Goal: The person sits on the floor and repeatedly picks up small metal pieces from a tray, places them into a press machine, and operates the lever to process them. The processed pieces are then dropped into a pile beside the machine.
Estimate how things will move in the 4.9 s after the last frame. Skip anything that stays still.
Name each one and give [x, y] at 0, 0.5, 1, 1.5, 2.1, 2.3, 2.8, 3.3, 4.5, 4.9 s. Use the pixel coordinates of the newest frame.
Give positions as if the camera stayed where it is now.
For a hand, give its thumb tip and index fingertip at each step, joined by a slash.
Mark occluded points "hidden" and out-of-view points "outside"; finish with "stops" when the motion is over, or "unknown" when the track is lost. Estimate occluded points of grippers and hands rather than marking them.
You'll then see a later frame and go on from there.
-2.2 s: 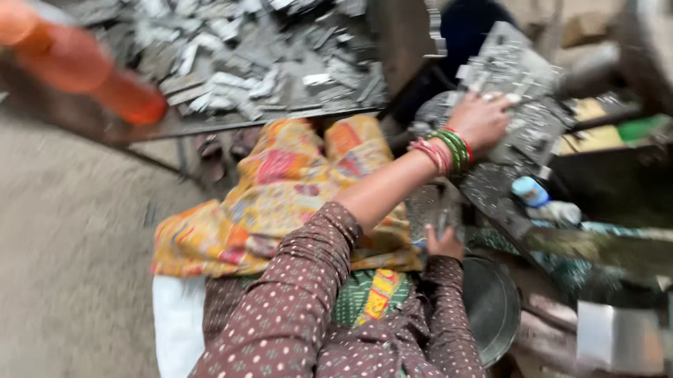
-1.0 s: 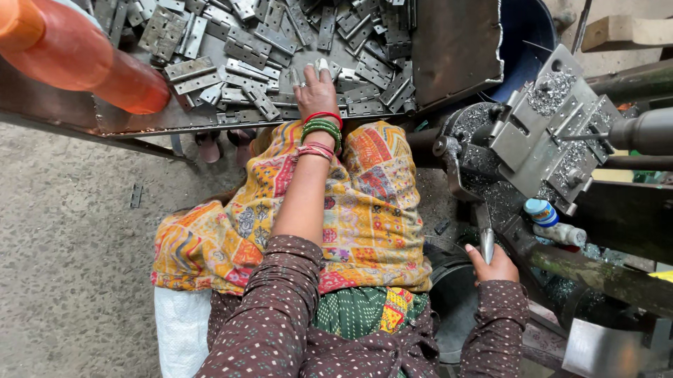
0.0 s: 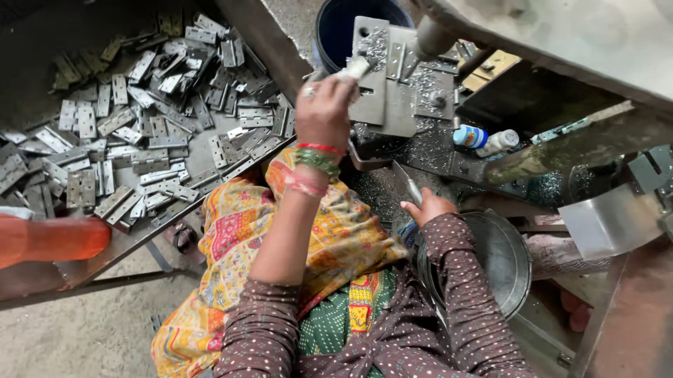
metal press lever: [411, 189] [414, 191] [414, 187] [401, 200] [407, 197] [411, 191] [414, 190] [414, 190] [405, 200] [411, 193]
steel hinge: [357, 69] [370, 103] [394, 95] [392, 82] [395, 74] [397, 61] [401, 106] [390, 80] [399, 92] [400, 91]
left hand: [341, 98]/[351, 82] [374, 129]/[361, 97] [401, 120]/[399, 113] [396, 114]/[393, 110] [401, 105]/[396, 100] [400, 90]/[398, 90] [400, 139]/[399, 132] [413, 115]/[414, 105] [398, 109]/[396, 107] [398, 113]/[396, 113]

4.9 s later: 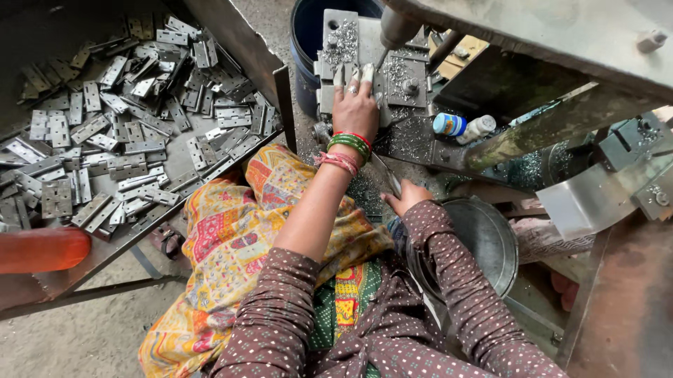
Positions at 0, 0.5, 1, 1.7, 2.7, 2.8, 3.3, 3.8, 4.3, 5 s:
metal press lever: [391, 182] [393, 179] [394, 175] [391, 178] [395, 177] [398, 174] [393, 165] [390, 169] stops
steel hinge: [375, 82] [375, 70] [375, 75] [373, 77] [378, 65] [375, 70] [375, 70] [375, 70] hidden hidden
steel hinge: hidden hidden hidden hidden hidden hidden [174, 129] [179, 144] [361, 83] [366, 82]
left hand: [370, 102]/[368, 102] [371, 96]/[369, 98] [372, 97]/[370, 98] [366, 103]/[366, 107] [361, 105]/[358, 102] [323, 103]/[316, 88] [184, 132]/[189, 120] [166, 144]/[169, 129] [342, 63]/[334, 56] [360, 103]/[353, 81]
right hand: [382, 198]/[401, 193] [384, 197]/[403, 197] [384, 191]/[408, 186] [382, 194]/[406, 190] [385, 190]/[407, 185] [388, 188]/[410, 183] [384, 181]/[407, 177] [378, 184]/[400, 179] [381, 190]/[404, 187] [381, 191]/[406, 185]

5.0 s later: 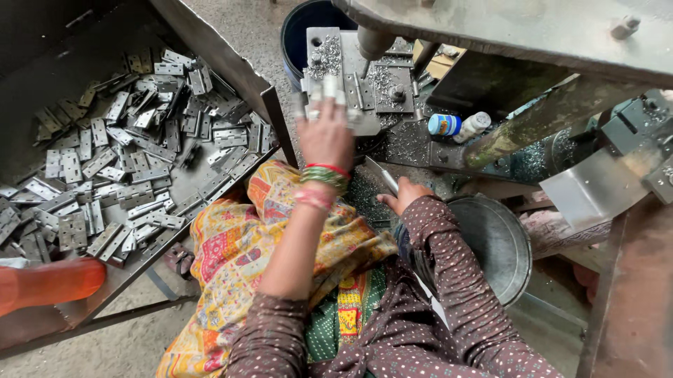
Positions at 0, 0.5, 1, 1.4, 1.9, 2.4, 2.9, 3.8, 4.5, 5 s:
metal press lever: [387, 180] [387, 179] [386, 185] [382, 197] [395, 170] [386, 166] [385, 165] [388, 183] stops
steel hinge: [352, 94] [356, 84] [358, 74] [359, 65] [354, 53] stops
steel hinge: hidden hidden hidden hidden hidden [146, 144] [149, 139] [357, 103] [362, 100] [365, 113]
left hand: [345, 117]/[337, 96] [351, 100]/[351, 102] [351, 99]/[352, 102] [352, 88]/[355, 88] [176, 167]/[160, 153] [164, 143]/[163, 139] [161, 145]/[159, 137] [352, 126]/[348, 109] [371, 120]/[369, 111] [377, 142]/[378, 123]
right hand: [379, 198]/[403, 190] [379, 196]/[403, 190] [382, 202]/[401, 197] [381, 211]/[396, 205] [388, 186]/[411, 179] [378, 181]/[399, 177] [377, 181]/[398, 178] [383, 200]/[404, 192] stops

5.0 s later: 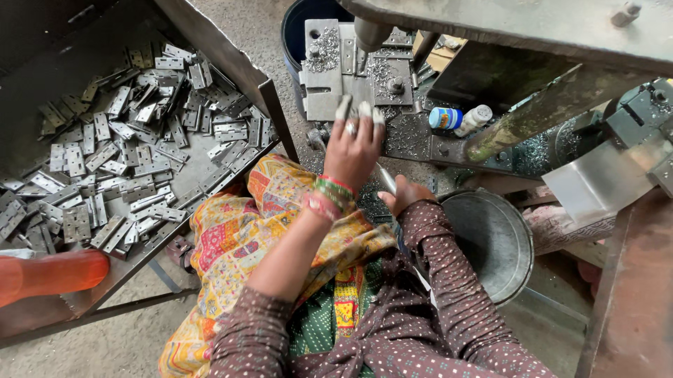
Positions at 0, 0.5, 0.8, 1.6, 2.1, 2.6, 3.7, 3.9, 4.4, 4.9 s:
metal press lever: [386, 180] [385, 178] [381, 192] [385, 179] [384, 182] [386, 179] [382, 188] stops
steel hinge: [360, 107] [355, 87] [351, 79] [354, 68] [355, 59] [367, 112] [359, 83] [359, 84] [359, 83] [357, 66]
left hand: [371, 135]/[372, 117] [353, 107]/[350, 104] [352, 106]/[349, 104] [350, 98]/[349, 102] [348, 88]/[347, 88] [361, 122]/[360, 108] [352, 102]/[351, 96] [351, 104]/[351, 99] [353, 106]/[353, 107] [352, 99]/[352, 101]
right hand: [380, 195]/[399, 189] [380, 194]/[400, 187] [377, 204]/[392, 201] [380, 198]/[400, 192] [378, 197]/[397, 191] [379, 195]/[400, 189] [376, 199]/[394, 195] [375, 204]/[394, 199] stops

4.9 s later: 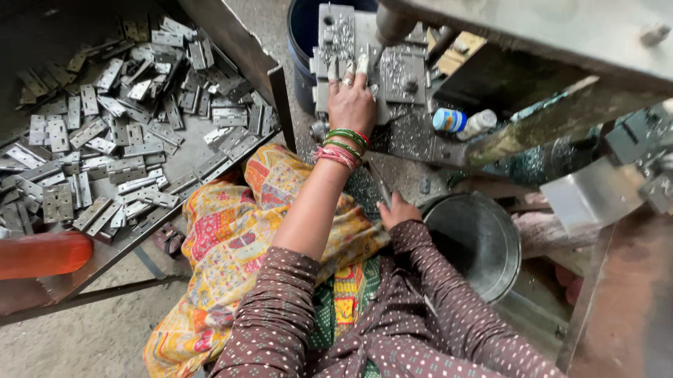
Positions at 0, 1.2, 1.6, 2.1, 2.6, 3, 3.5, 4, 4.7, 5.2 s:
metal press lever: [383, 191] [384, 192] [393, 160] [383, 158] [393, 160] [392, 173] stops
steel hinge: [370, 63] [365, 48] [364, 38] [364, 38] [364, 38] [364, 38] [364, 38] [364, 38] hidden hidden
steel hinge: hidden hidden hidden [144, 166] [152, 166] [254, 101] [365, 95] [366, 75] [369, 63] [370, 52]
left hand: [365, 97]/[364, 99] [365, 87]/[360, 90] [156, 151]/[149, 148] [134, 164]/[130, 162] [147, 172]/[131, 162] [249, 112]/[238, 88] [362, 134]/[359, 123] [367, 100]/[364, 95] [366, 82]/[363, 84] [362, 82]/[362, 87]
right hand: [375, 205]/[392, 197] [375, 205]/[391, 198] [385, 178]/[407, 170] [374, 176]/[395, 174] [383, 178]/[407, 173] [382, 188]/[403, 182] [383, 192]/[405, 185] [384, 193]/[404, 187] stops

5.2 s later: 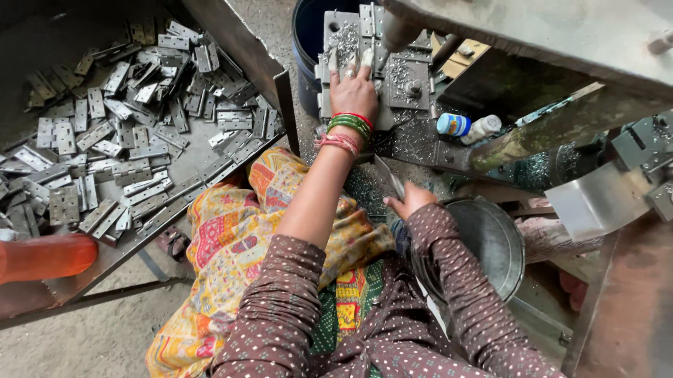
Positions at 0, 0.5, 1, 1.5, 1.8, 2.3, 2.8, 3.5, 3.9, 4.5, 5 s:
metal press lever: [393, 183] [395, 182] [395, 181] [395, 183] [393, 186] [394, 183] [395, 181] [407, 167] [401, 166] [403, 172] [404, 172]
steel hinge: [375, 58] [377, 90] [370, 79] [377, 105] [376, 82] [376, 68] [376, 60] [378, 39] stops
left hand: [368, 89]/[368, 94] [373, 118]/[369, 122] [383, 105]/[382, 101] [376, 129]/[373, 118] [371, 107]/[369, 105] [372, 91]/[369, 89] [373, 90]/[371, 91] [155, 151]/[152, 158] [140, 195]/[113, 190] [144, 199]/[125, 196] [127, 201]/[105, 200]
right hand: [386, 202]/[405, 196] [388, 197]/[410, 195] [387, 199]/[408, 193] [386, 198]/[408, 193] [386, 202]/[406, 197] [386, 203]/[406, 198] [387, 203]/[407, 197] [397, 185]/[422, 179] [391, 184]/[415, 178] [394, 190]/[419, 187] [395, 189]/[418, 185]

